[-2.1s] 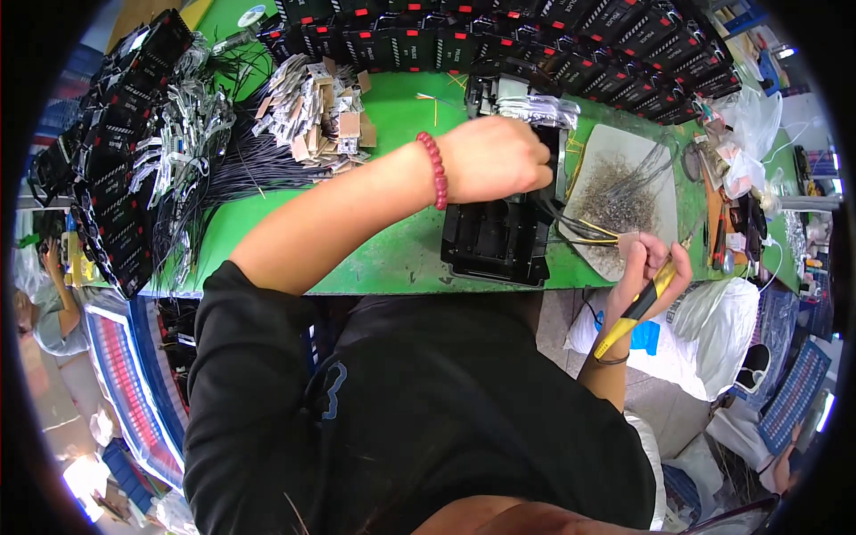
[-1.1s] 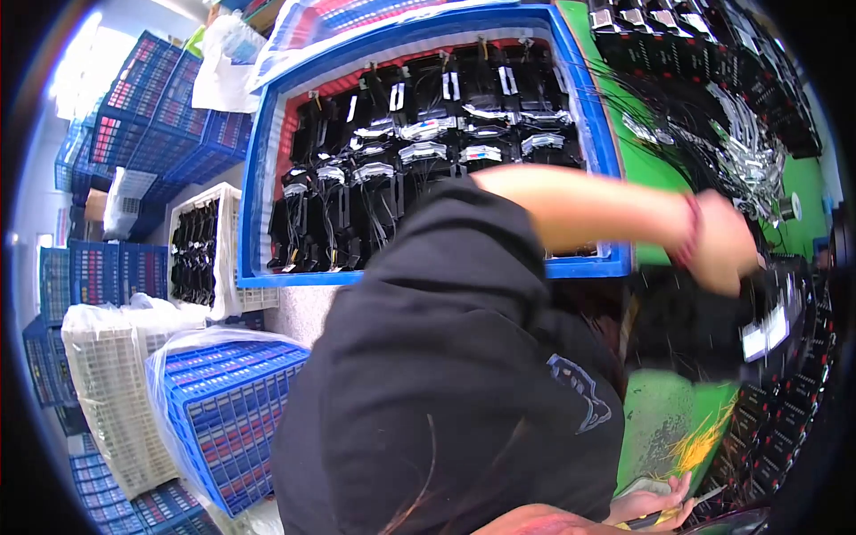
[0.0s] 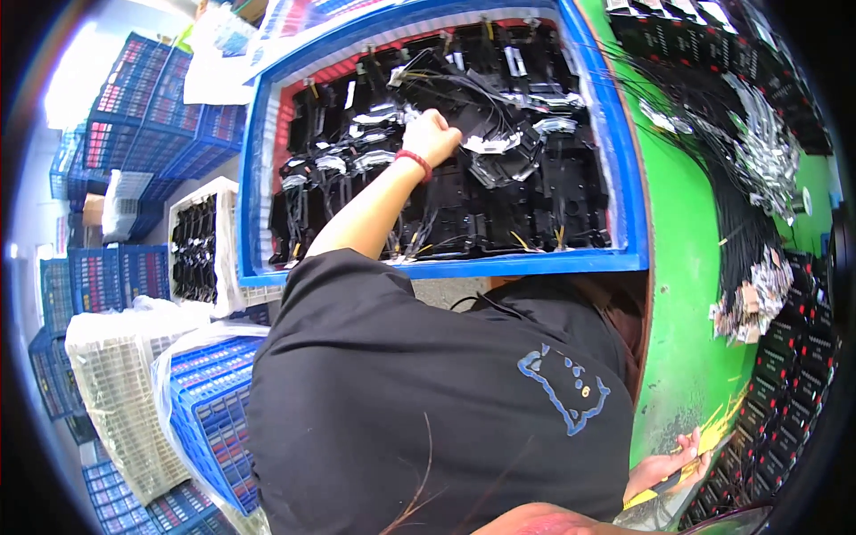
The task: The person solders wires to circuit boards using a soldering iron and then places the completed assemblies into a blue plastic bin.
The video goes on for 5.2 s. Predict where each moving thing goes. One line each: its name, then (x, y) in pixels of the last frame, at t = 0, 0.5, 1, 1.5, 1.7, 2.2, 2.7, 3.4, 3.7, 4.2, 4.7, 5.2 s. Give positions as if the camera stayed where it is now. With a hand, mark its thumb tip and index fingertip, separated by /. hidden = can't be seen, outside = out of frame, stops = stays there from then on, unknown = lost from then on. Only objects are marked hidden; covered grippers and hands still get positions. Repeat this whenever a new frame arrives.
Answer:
yellow and black soldering iron: (673, 479) (698, 447) (692, 446) (688, 443) (677, 453) (655, 472) (669, 463) (658, 442) (670, 425) (641, 514) outside (610, 530)
black plastic housing with wired boards: (468, 118) (304, 96) (329, 103) (337, 108) (350, 121) hidden hidden hidden hidden hidden hidden hidden
pair of short yellow wires: hidden hidden hidden hidden hidden hidden hidden hidden hidden hidden (690, 436) (678, 408)
left hand: (454, 132)/(442, 132) (288, 102)/(263, 88) (307, 105)/(297, 89) (332, 98)/(315, 86) (360, 89)/(353, 81) (646, 122)/(655, 117) (742, 335)/(746, 340) (682, 339)/(689, 343) (689, 297)/(697, 304) (690, 386)/(698, 387) (687, 433)/(693, 429) (679, 399)/(684, 404)
right hand: (696, 451)/(706, 449) (724, 409)/(734, 406) (715, 410)/(726, 407) (712, 401)/(723, 399) (692, 424)/(704, 422) (679, 447)/(686, 446) (680, 440)/(687, 438) (671, 414)/(686, 418) (676, 408)/(694, 404) (661, 500)/(667, 491) (616, 533)/(626, 525) (627, 512)/(630, 516)

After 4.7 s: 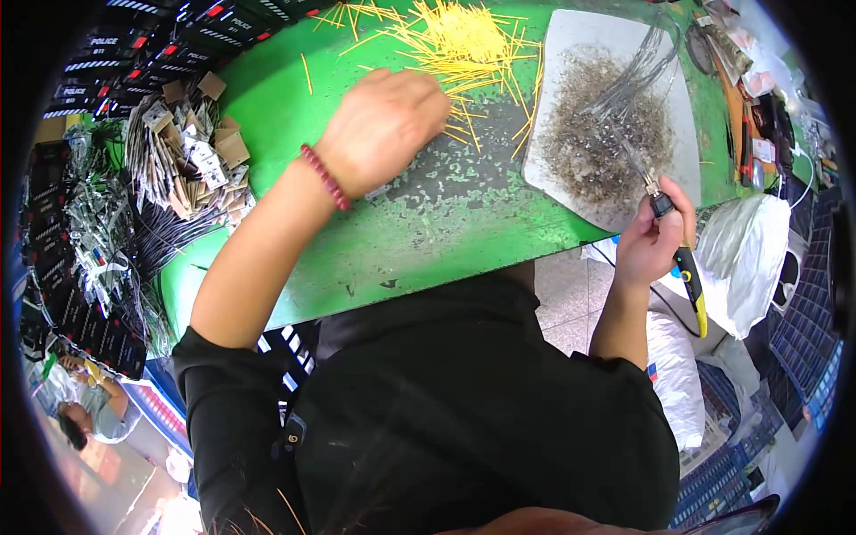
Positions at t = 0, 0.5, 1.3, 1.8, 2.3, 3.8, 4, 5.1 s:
yellow and black soldering iron: (675, 241) (668, 209) (517, 224) (507, 229) (587, 223) (507, 230) (503, 229) (488, 197)
small square circuit board with black cable: (377, 179) (381, 178) (381, 178) (381, 178) (381, 178) (381, 178) (381, 178) (399, 186)
pair of short yellow wires: (448, 114) (391, 189) (372, 196) (374, 196) hidden hidden hidden (351, 227)
left hand: (443, 125)/(429, 120) (379, 191)/(377, 187) (369, 206)/(363, 203) (370, 202)/(366, 201) (385, 192)/(379, 185) (375, 192)/(368, 192) (376, 193)/(370, 193) (229, 221)/(224, 220)
right hand: (672, 213)/(664, 174) (639, 170)/(647, 159) (470, 224)/(484, 191) (455, 229)/(473, 198) (553, 209)/(568, 182) (465, 225)/(482, 197) (461, 225)/(478, 198) (444, 164)/(436, 131)

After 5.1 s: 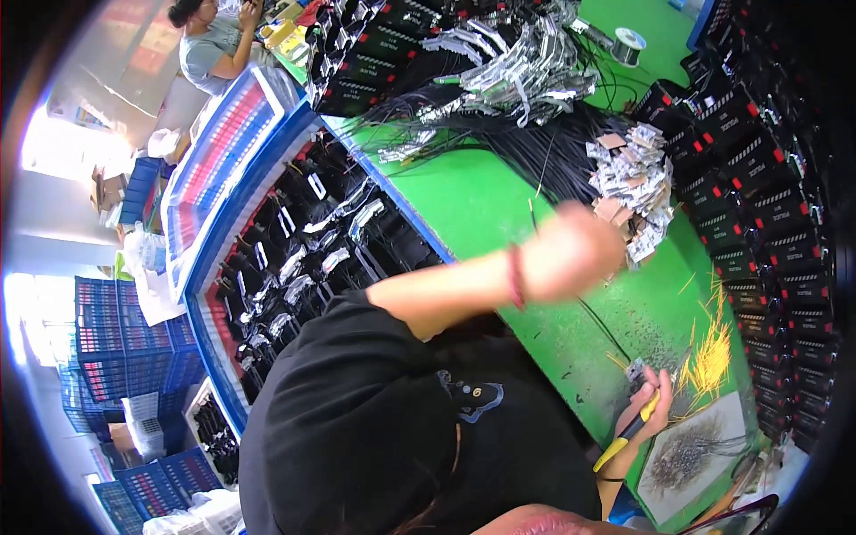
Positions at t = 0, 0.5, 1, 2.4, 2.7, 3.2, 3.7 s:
yellow and black soldering iron: (639, 419) (640, 419) (679, 439) (712, 456) (673, 428) (647, 422) (644, 413)
bunch of long circuit boards with black wires: hidden (483, 82) (499, 112) (722, 247) (614, 236) (592, 236) (591, 237)
left hand: (582, 247)/(584, 244) (482, 80)/(478, 76) (508, 84)/(481, 64) (750, 207)/(773, 183) (613, 229)/(640, 210) (642, 381)/(655, 374) (632, 381)/(634, 373)
right hand: (648, 386)/(664, 371) (648, 384)/(666, 370) (685, 412)/(702, 396) (723, 411)/(736, 418) (676, 398)/(684, 394) (641, 389)/(655, 387) (632, 382)/(655, 372)

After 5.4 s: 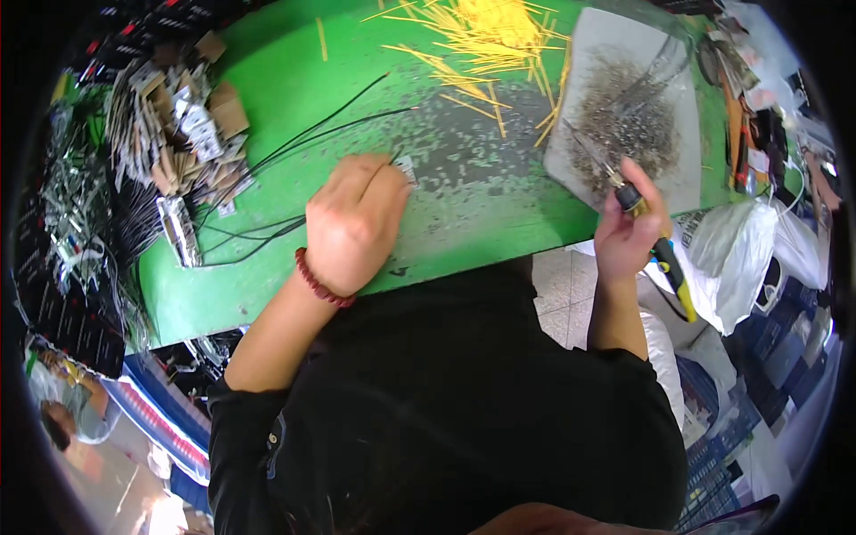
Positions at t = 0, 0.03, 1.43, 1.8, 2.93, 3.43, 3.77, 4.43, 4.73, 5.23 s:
yellow and black soldering iron: (653, 234) (661, 233) (560, 224) (551, 225) (551, 225) (556, 219) (526, 175) (510, 177) (499, 179) (493, 177)
right hand: (658, 208)/(635, 153) (662, 206)/(646, 160) (512, 215)/(535, 192) (504, 220)/(527, 193) (500, 216)/(525, 192) (511, 209)/(534, 182) (461, 143)/(456, 105) (445, 156)/(452, 110) (440, 162)/(443, 118) (442, 152)/(445, 114)

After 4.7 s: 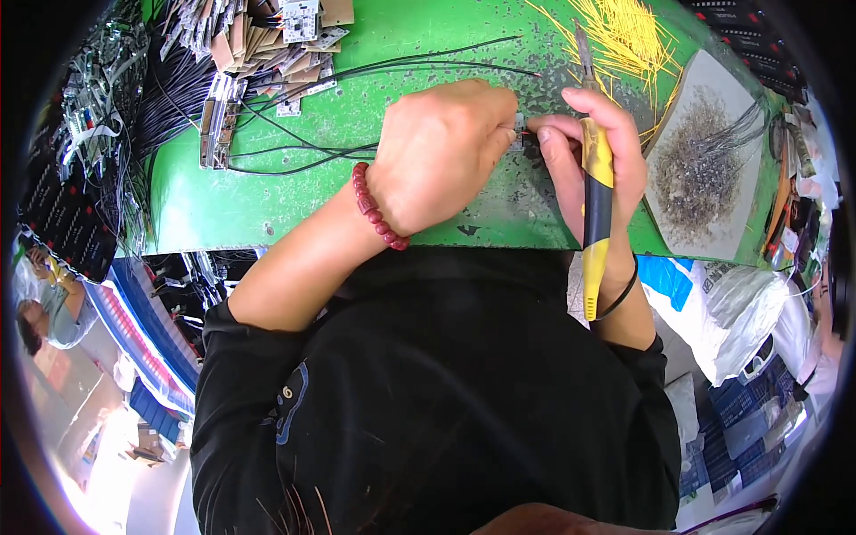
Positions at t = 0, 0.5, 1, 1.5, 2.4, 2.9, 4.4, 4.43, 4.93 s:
yellow and black soldering iron: (598, 167) (594, 163) (652, 219) (636, 215) (633, 212) (642, 207) (636, 136) (640, 137) (627, 182)
left hand: (506, 128)/(495, 125) (500, 126)/(492, 125) (495, 124)/(489, 126) (495, 124)/(489, 126) (500, 124)/(490, 127) (497, 121)/(488, 124) (510, 130)/(516, 118) (510, 138)/(515, 126) (521, 138)/(515, 133)
right hand: (540, 131)/(565, 90) (548, 122)/(568, 87) (633, 197)/(627, 157) (592, 191)/(607, 174) (590, 189)/(606, 172) (618, 184)/(637, 161) (566, 89)/(584, 49) (571, 92)/(588, 51) (563, 135)/(591, 98)

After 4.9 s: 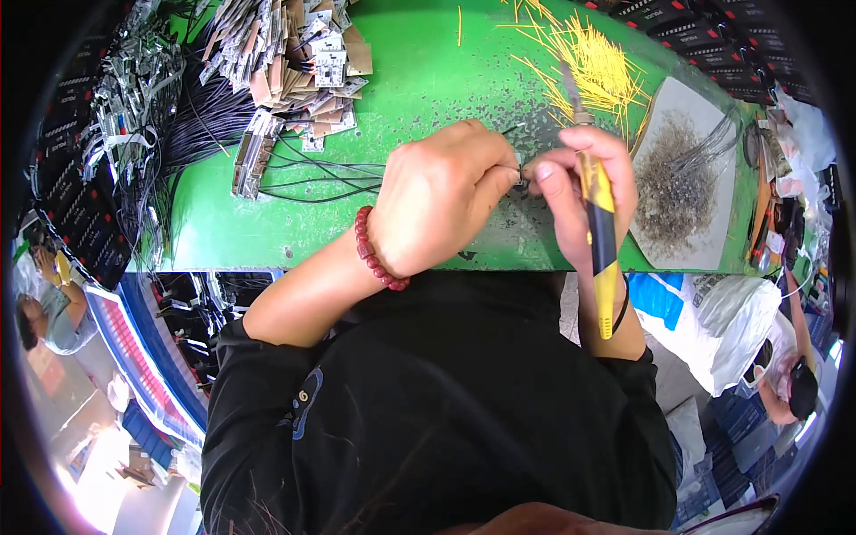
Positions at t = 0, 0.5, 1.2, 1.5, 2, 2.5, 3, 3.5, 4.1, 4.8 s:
yellow and black soldering iron: (597, 201) (601, 209) (602, 207) (591, 219) (582, 192) (542, 192) (536, 195) (692, 273) (705, 254) (610, 238)
bunch of long circuit boards with black wires: (255, 154) (255, 153) (256, 154) (255, 154) (254, 157) (250, 157) (251, 157) (273, 147) (284, 144) (258, 156)
left hand: (507, 172)/(503, 168) (497, 171)/(493, 169) (499, 181)/(496, 179) (495, 172)/(489, 172) (496, 175)/(491, 173) (488, 179)/(488, 177) (489, 175)/(490, 169) (480, 169)/(485, 165) (479, 171)/(478, 168) (489, 166)/(488, 162)
right hand: (541, 167)/(562, 135) (542, 177)/(573, 144) (540, 181)/(561, 144) (534, 190)/(558, 157) (520, 171)/(544, 132) (522, 179)/(498, 163) (510, 181)/(503, 143) (690, 251)/(682, 217) (695, 224)/(701, 222) (572, 221)/(589, 207)

